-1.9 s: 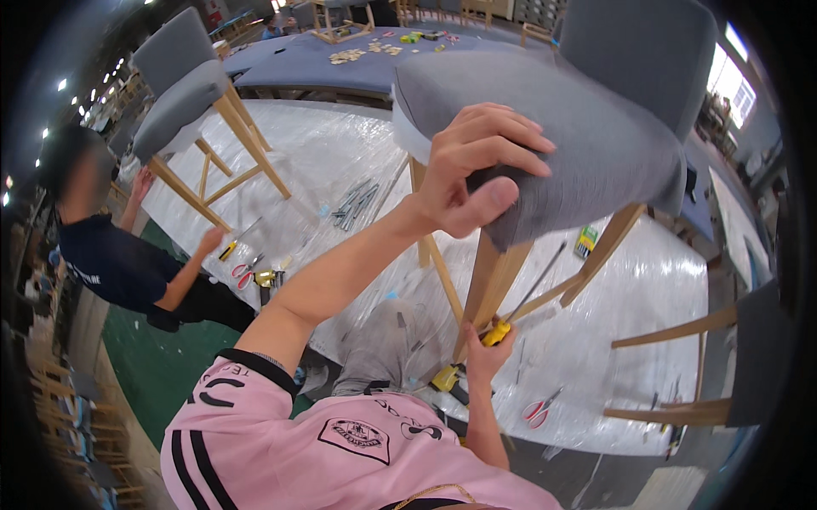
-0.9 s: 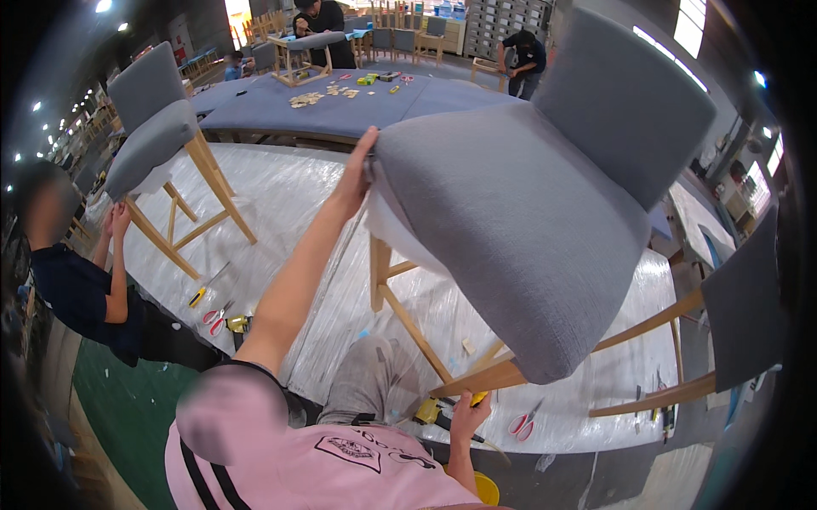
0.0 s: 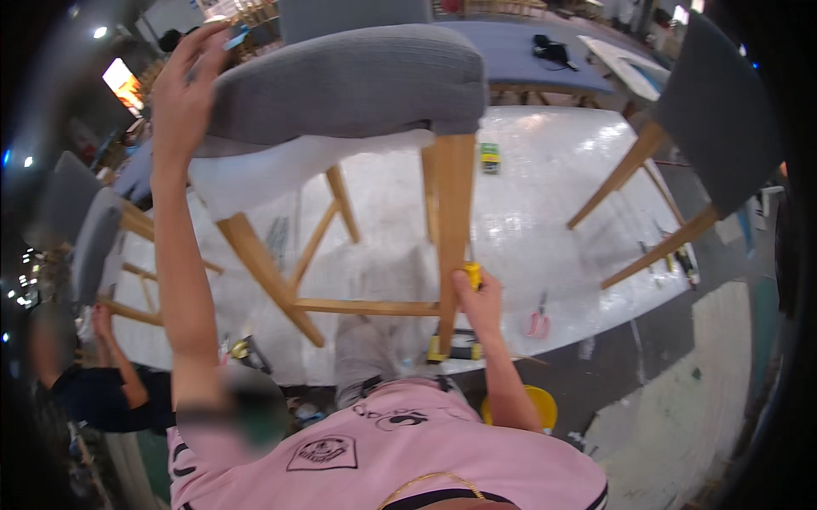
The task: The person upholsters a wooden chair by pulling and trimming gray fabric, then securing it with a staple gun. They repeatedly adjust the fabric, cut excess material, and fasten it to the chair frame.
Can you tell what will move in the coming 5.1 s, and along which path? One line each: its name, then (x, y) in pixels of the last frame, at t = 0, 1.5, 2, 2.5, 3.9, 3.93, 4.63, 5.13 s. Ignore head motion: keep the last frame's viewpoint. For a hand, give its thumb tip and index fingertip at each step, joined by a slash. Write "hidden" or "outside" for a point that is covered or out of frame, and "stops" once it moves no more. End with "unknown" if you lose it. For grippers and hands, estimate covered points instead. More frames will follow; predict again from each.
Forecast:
wooden chair with gray upholstery: (351, 121) (352, 98) (336, 102) (355, 99) (359, 90) stops
long yellow-handled screwdriver: (471, 268) (522, 236) (474, 232) (523, 237) (508, 251) (509, 251) (515, 248) (471, 222)
left hand: (218, 40)/(225, 25) (426, 69)/outside (433, 65)/(416, 12) outside outside/(414, 3) outside/(413, 2) stops
right hand: (448, 275)/(452, 277) (523, 270)/(535, 238) (471, 268)/(483, 243) (523, 274)/(537, 245) (500, 281)/(514, 256) (501, 281)/(514, 256) (509, 281)/(523, 257) (468, 248)/(482, 228)

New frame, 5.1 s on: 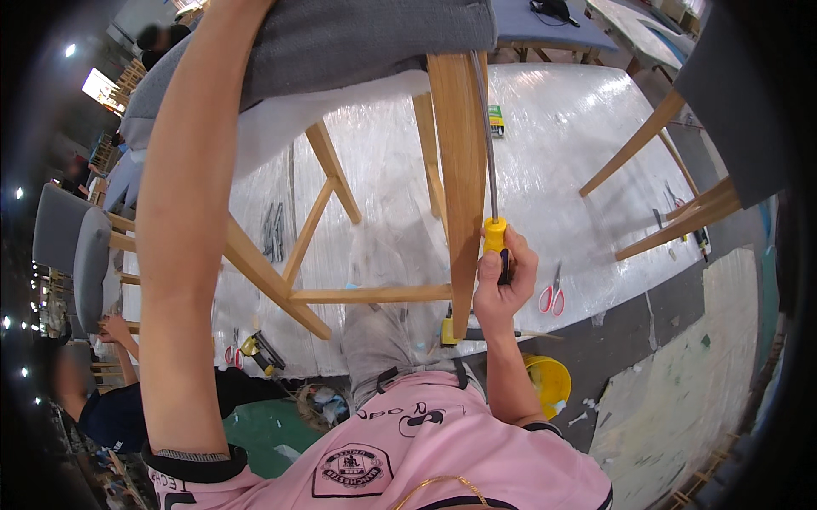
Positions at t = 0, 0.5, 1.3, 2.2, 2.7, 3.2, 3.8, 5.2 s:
long yellow-handled screwdriver: (494, 222) (527, 253) (532, 242) (514, 204) (505, 240) (527, 217) (490, 243) (479, 250)
left hand: outside outside outside outside (507, 42)/(485, 27) (488, 41)/(500, 35) (466, 23)/(480, 17) outside
right hand: (491, 253)/(507, 229) (525, 290)/(538, 262) (531, 281)/(545, 248) (513, 238)/(524, 215) (500, 273)/(515, 249) (526, 253)/(536, 225) (486, 272)/(504, 245) (472, 281)/(489, 257)

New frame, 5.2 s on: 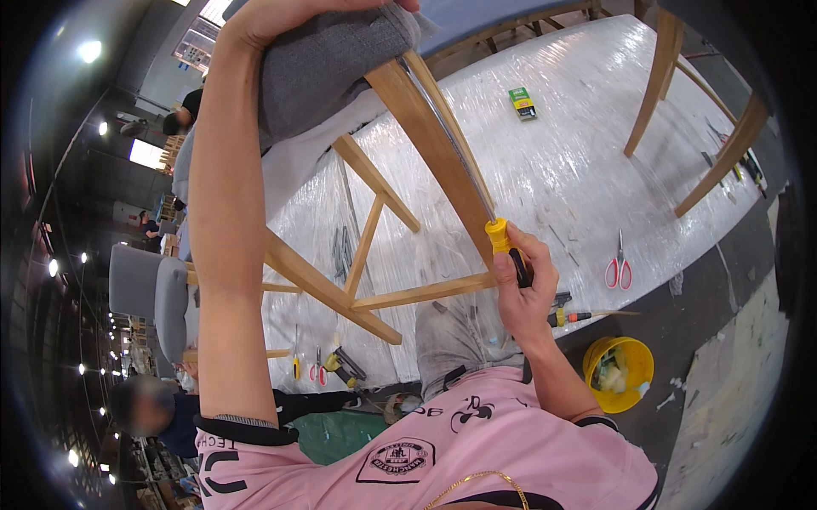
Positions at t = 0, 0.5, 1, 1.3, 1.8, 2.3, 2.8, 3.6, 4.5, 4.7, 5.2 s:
wooden chair with gray upholstery: (319, 102) (323, 98) (323, 96) (324, 98) (327, 99) (330, 94) (329, 93) (335, 89) (319, 46) (330, 38) (338, 33)
long yellow-handled screwdriver: (495, 223) (497, 199) (490, 185) (513, 242) (499, 208) (530, 180) (515, 185) (499, 189) (629, 230) (665, 180) (501, 90)
left hand: outside (400, 34)/(426, 14) (395, 41)/(411, 18) (389, 41)/(405, 19) (393, 46)/(410, 21) (387, 46)/(408, 20) (388, 50)/(409, 24) (394, 49)/(414, 22) outside stops
right hand: (495, 255)/(507, 228) (496, 230)/(509, 205) (490, 216)/(505, 191) (522, 257)/(521, 236) (532, 211)/(508, 199) (558, 187)/(530, 175) (541, 190)/(515, 181) (524, 197)/(500, 189) (642, 219)/(627, 201) (657, 168)/(645, 156) (501, 87)/(494, 70)

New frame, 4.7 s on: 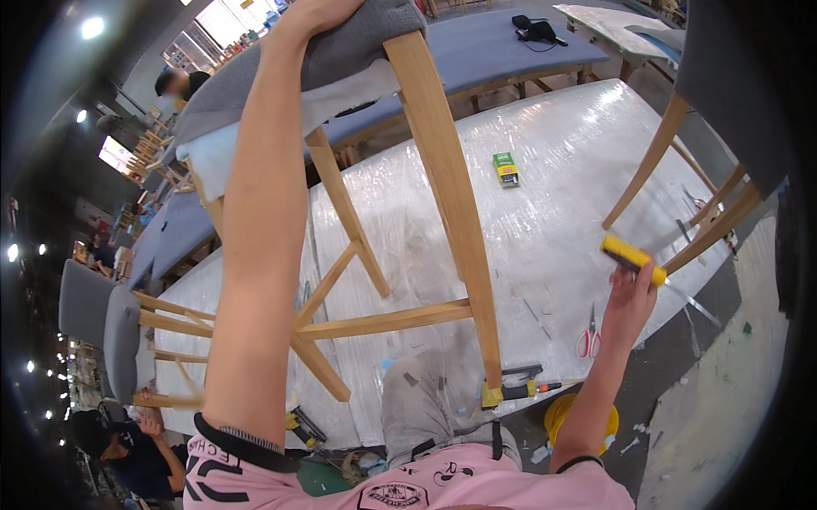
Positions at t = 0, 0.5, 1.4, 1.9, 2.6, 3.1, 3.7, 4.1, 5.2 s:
wooden chair with gray upholstery: (325, 83) (335, 78) (332, 81) (307, 124) (301, 208) (299, 212) (253, 196) (263, 191) (255, 153)
long yellow-handled screwdriver: (659, 277) (517, 183) (514, 184) (594, 169) (727, 225) (668, 150) (581, 38) (526, 212) (497, 94)
left hand: outside outside outside/(347, 2) (420, 24)/(357, 15) (435, 161)/(415, 29) (436, 170)/(424, 23) (166, 133)/(177, 148) (158, 170)/(169, 164) (158, 201)/(155, 189)
right hand: (653, 267)/(641, 252) (519, 182)/(511, 157) (508, 193)/(503, 180) (570, 156)/(577, 157) (721, 209)/(715, 193) (674, 140)/(660, 124) (498, 61)/(522, 19) (534, 186)/(503, 203) (501, 70)/(484, 91)

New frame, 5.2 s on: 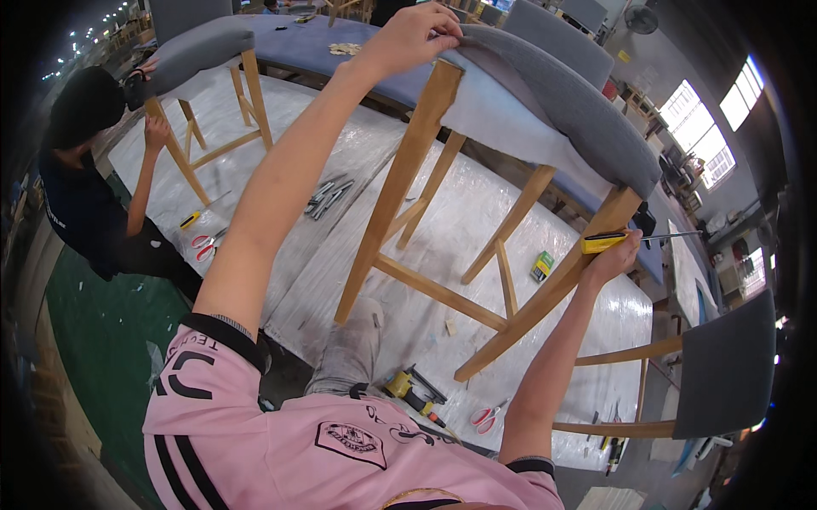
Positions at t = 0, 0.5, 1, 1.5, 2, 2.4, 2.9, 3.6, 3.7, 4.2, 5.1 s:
wooden chair with gray upholstery: (530, 115) (527, 119) (531, 119) (534, 112) (530, 117) (534, 118) (529, 131) (537, 135) (538, 135) (545, 139) (533, 136)
long yellow-handled screwdriver: (625, 238) (625, 238) (626, 235) (623, 222) (624, 249) (623, 245) (614, 311) (601, 274) (604, 270) (605, 279) (691, 189)
left hand: (453, 43)/(457, 35) (424, 75)/(430, 61) (419, 61)/(434, 43) (426, 67)/(431, 62) (416, 63)/(420, 83) (426, 59)/(439, 70) (429, 46)/(423, 36) (572, 59)/(529, 51) (575, 60)/(533, 53) (573, 64)/(534, 60) (572, 82)/(547, 89)
right hand: (640, 233)/(621, 230) (641, 238)/(622, 233) (641, 235)/(623, 233) (639, 219)/(621, 218) (634, 239)/(618, 231) (636, 241)/(620, 236) (604, 300)/(599, 292) (590, 299)/(600, 283) (593, 296)/(604, 281) (590, 308)/(606, 290) (718, 232)/(702, 198)

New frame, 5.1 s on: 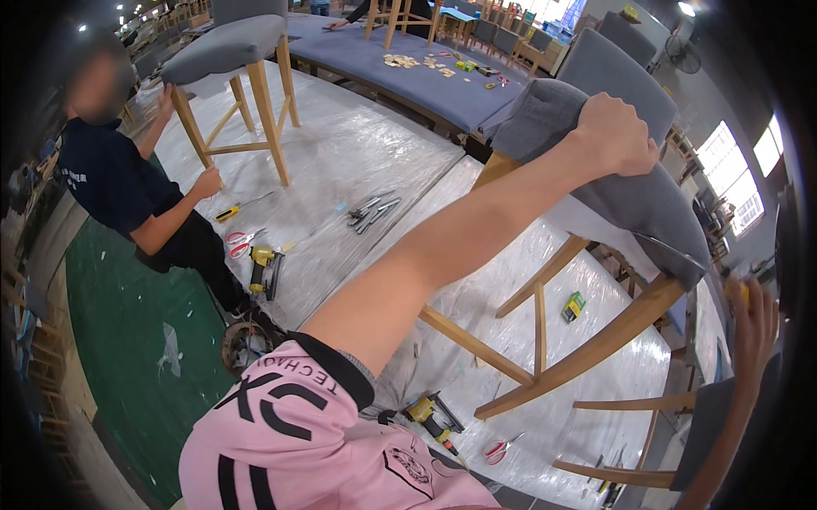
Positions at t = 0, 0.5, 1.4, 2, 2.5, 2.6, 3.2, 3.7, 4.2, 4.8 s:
wooden chair with gray upholstery: (600, 191) (605, 199) (594, 190) (597, 189) (597, 191) (597, 189) (613, 195) (613, 194) (616, 214) (626, 240)
long yellow-handled screwdriver: (738, 288) (638, 378) (472, 382) stops
yellow and black pneumatic staple gun: (434, 418) (434, 418) (434, 418) (434, 418) (434, 418) (434, 418) (434, 418) (423, 413) (468, 445) (619, 398)
left hand: (646, 144)/(619, 145) (617, 205)/(648, 144) (628, 240)/(664, 177) (623, 245)/(668, 188) (625, 254)/(670, 186) (627, 253)/(668, 181) (639, 197)/(657, 147) (677, 188)/(647, 127) (685, 243)/(686, 200) (664, 283)/(707, 256)
right hand: (745, 305)/(739, 273) (624, 377)/(634, 367) (633, 400)/(640, 396) (634, 246)/(622, 243) (627, 263)/(617, 255) (596, 287)/(587, 284) (418, 423)/(410, 428) (423, 407)/(412, 408) (470, 440)/(467, 434) (619, 373)/(629, 382)

